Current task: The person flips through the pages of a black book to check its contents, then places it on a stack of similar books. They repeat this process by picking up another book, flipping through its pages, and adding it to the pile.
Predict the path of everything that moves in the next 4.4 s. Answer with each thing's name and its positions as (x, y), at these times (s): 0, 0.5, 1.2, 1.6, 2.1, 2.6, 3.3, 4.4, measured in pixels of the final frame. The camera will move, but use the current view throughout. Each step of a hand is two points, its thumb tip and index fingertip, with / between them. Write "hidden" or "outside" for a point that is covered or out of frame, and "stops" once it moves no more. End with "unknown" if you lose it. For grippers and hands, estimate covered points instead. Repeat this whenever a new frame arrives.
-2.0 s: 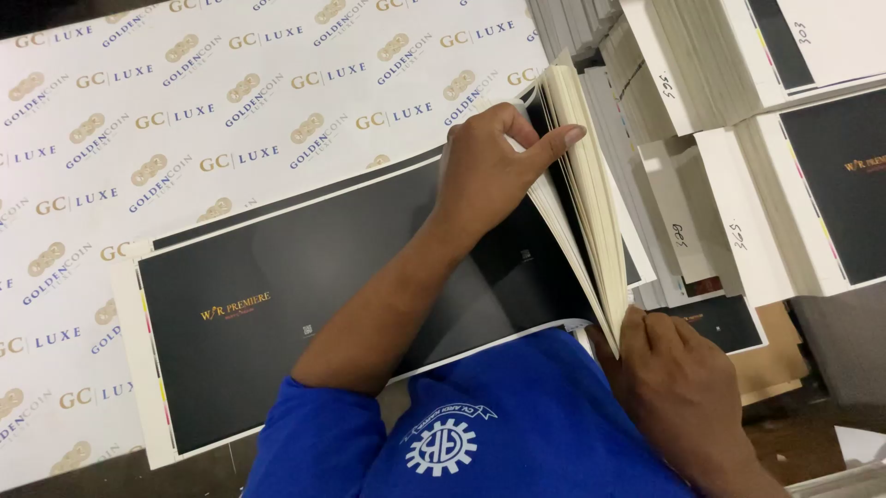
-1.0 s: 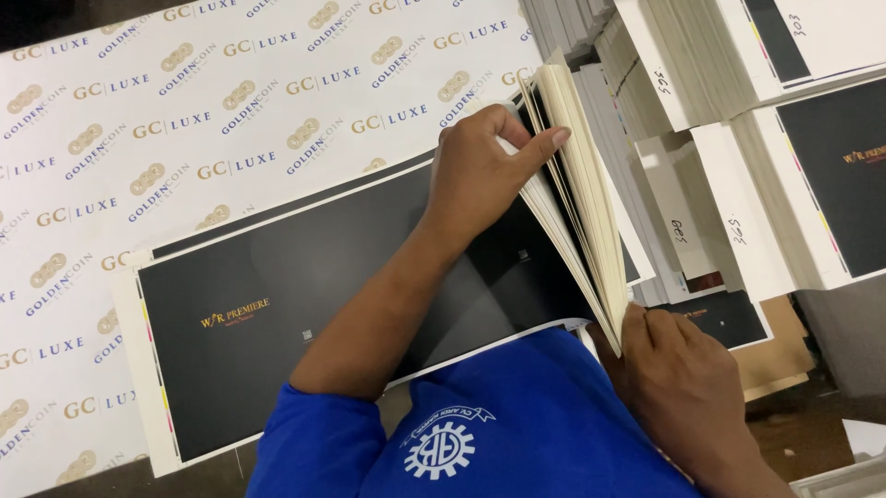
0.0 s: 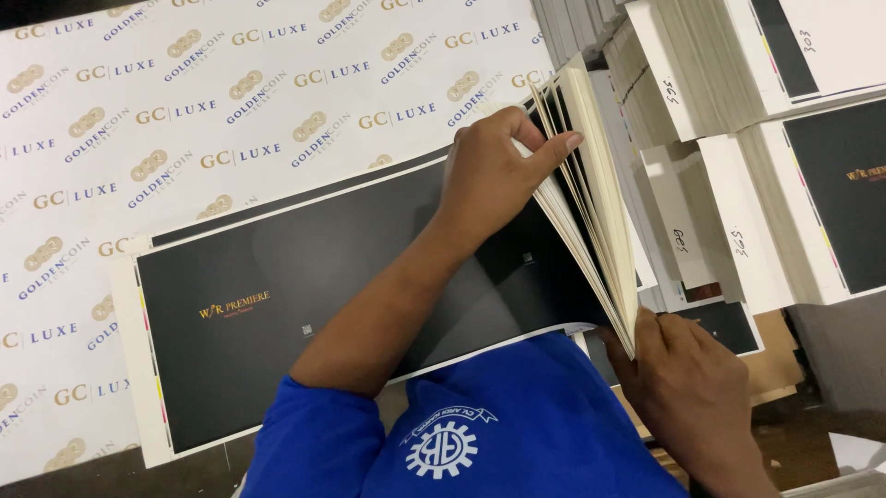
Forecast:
left hand: (575, 141)/(533, 164) (572, 140)/(529, 162) (586, 138)/(531, 164) (587, 136)/(540, 160) (583, 135)/(549, 151) (593, 131)/(547, 156) (581, 132)/(554, 143) (574, 135)/(541, 152)
right hand: (610, 334)/(644, 326) (610, 333)/(648, 336) (612, 355)/(632, 323) (609, 351)/(637, 321) (601, 351)/(642, 322) (628, 355)/(635, 328) (604, 355)/(638, 323) (603, 362)/(636, 329)

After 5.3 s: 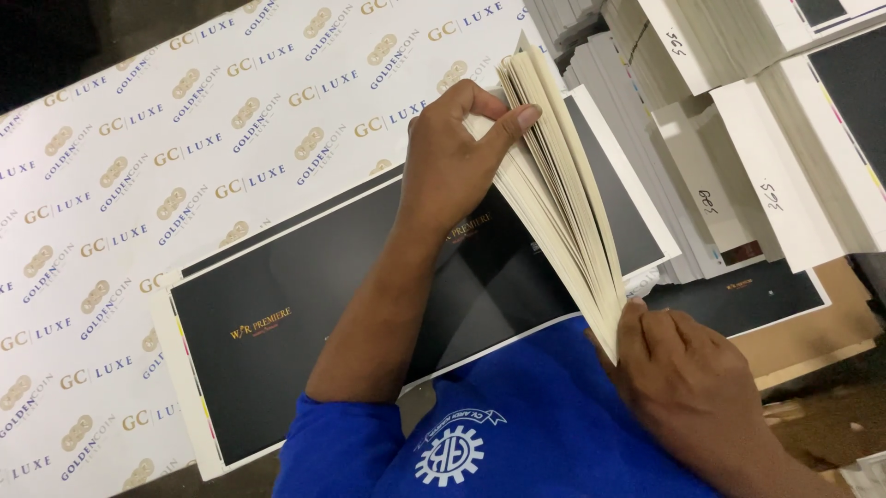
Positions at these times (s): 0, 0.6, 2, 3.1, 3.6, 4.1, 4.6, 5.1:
left hand: (533, 115)/(502, 128) (525, 125)/(472, 30) (525, 122)/(504, 118) (529, 128)/(492, 140) (525, 132)/(493, 124) (524, 134)/(492, 123) (516, 132)/(490, 126) (517, 129)/(489, 128)
right hand: (610, 353)/(631, 309) (614, 335)/(646, 297) (617, 339)/(635, 301) (617, 351)/(626, 311) (609, 353)/(631, 310) (609, 350)/(633, 306) (675, 262)/(676, 289) (662, 281)/(673, 287)

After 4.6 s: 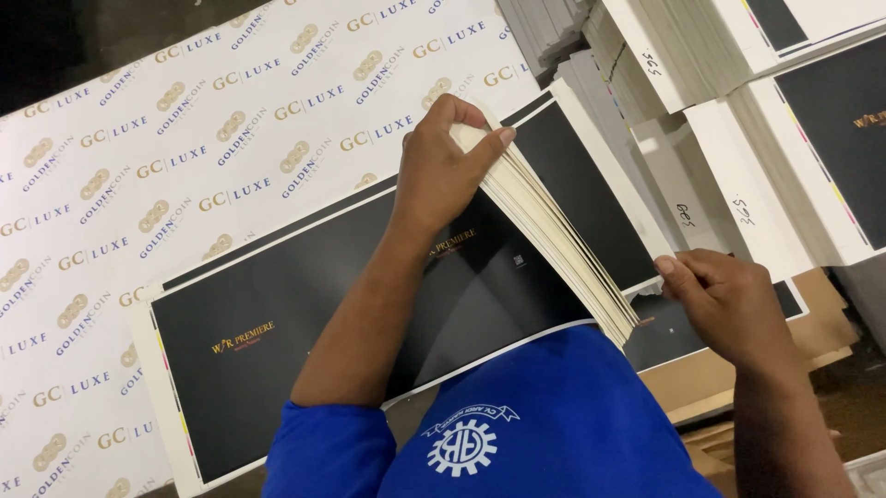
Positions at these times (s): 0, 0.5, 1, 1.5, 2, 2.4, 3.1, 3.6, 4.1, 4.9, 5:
stack of black printed sheets: (493, 268) (489, 264) (487, 258) (489, 255) (495, 256) (495, 260) (503, 257) (510, 258) (492, 267) stops
left hand: (506, 137)/(480, 132) (507, 135)/(480, 133) (510, 137)/(480, 134) (513, 138)/(478, 133) (516, 139)/(481, 135) (523, 137)/(479, 134) (489, 144)/(497, 129) (490, 138)/(484, 136) (524, 128)/(475, 157) (516, 136)/(478, 152) (515, 137)/(478, 151)
right hand: (664, 263)/(666, 289) (651, 282)/(662, 287) (651, 294)/(661, 291) (644, 296)/(675, 312) (619, 343)/(636, 317) (607, 352)/(621, 316) (630, 312)/(642, 286) (642, 291)/(649, 285) (600, 346)/(609, 309) stops

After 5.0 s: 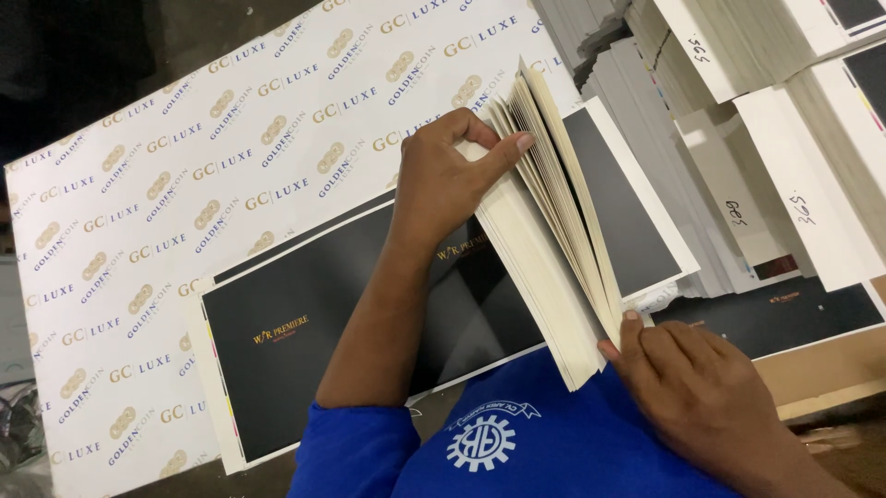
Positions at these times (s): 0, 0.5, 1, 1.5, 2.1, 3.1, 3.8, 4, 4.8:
stack of black printed sheets: (501, 277) (501, 274) (496, 275) (497, 257) (487, 255) (473, 258) (475, 254) (495, 258) (512, 254)
left hand: (526, 146)/(490, 161) (503, 155)/(479, 160) (461, 158)/(443, 160) (406, 94)/outside (524, 121)/(517, 108) (532, 149)/(520, 140) (544, 133)/(538, 142) (551, 88)/(532, 118) (587, 125)/(544, 116)
right hand: (615, 360)/(627, 324) (620, 353)/(636, 321) (589, 332)/(652, 232) (503, 362)/(458, 336) (686, 247)/(705, 233) (709, 243)/(696, 262) (654, 253)/(718, 283) (620, 306)/(664, 312) (619, 323)/(652, 309)

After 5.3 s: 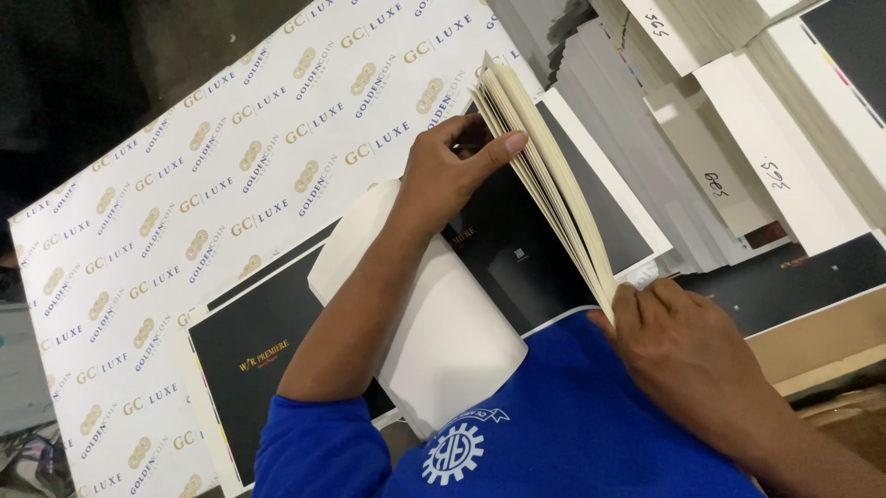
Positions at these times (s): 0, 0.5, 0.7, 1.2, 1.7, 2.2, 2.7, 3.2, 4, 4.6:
left hand: (519, 145)/(491, 127) (513, 146)/(496, 138) (496, 156)/(416, 73) (519, 135)/(490, 165) (512, 136)/(487, 164) (506, 137)/(460, 93) (508, 128)/(482, 161) (507, 130)/(479, 160) (498, 120)/(478, 161) (505, 128)/(479, 156)
right hand: (597, 327)/(632, 314) (597, 325)/(629, 308) (606, 311)/(640, 310) (596, 331)/(621, 309) (595, 327)/(622, 307) (603, 313)/(637, 310) (608, 327)/(614, 307) (594, 325)/(619, 310) (621, 330)/(617, 295) (615, 325)/(617, 295)

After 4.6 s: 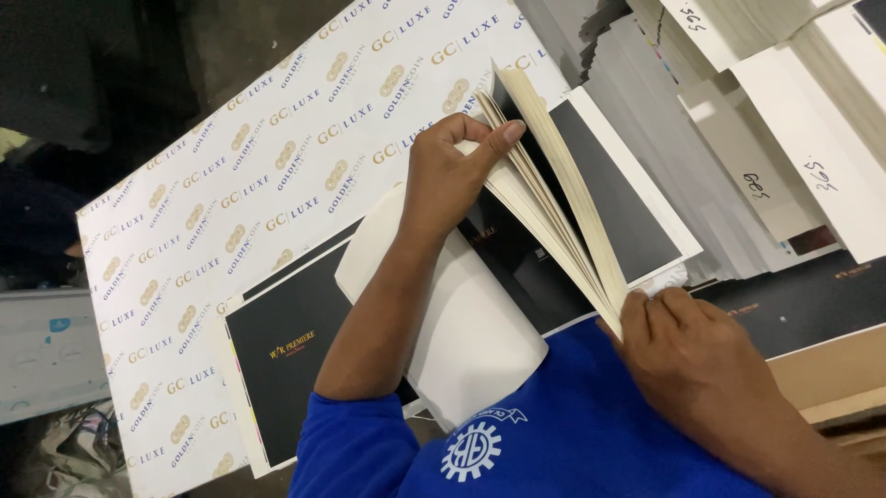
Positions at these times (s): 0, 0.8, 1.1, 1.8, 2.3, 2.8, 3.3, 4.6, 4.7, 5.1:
stack of black printed sheets: (500, 274) (488, 279) (486, 282) (500, 277) (498, 277) (492, 278) (482, 281) stops
left hand: (518, 130)/(494, 158) (513, 136)/(487, 164) (493, 152)/(444, 70) (515, 135)/(483, 166) (512, 138)/(483, 164) (507, 138)/(480, 162) (499, 138)/(475, 165) stops
right hand: (634, 328)/(636, 299) (618, 323)/(646, 297) (627, 318)/(650, 298) (629, 339)/(619, 306) (630, 334)/(624, 302) (601, 332)/(625, 300) (603, 325)/(629, 298) (602, 328)/(619, 302) stops

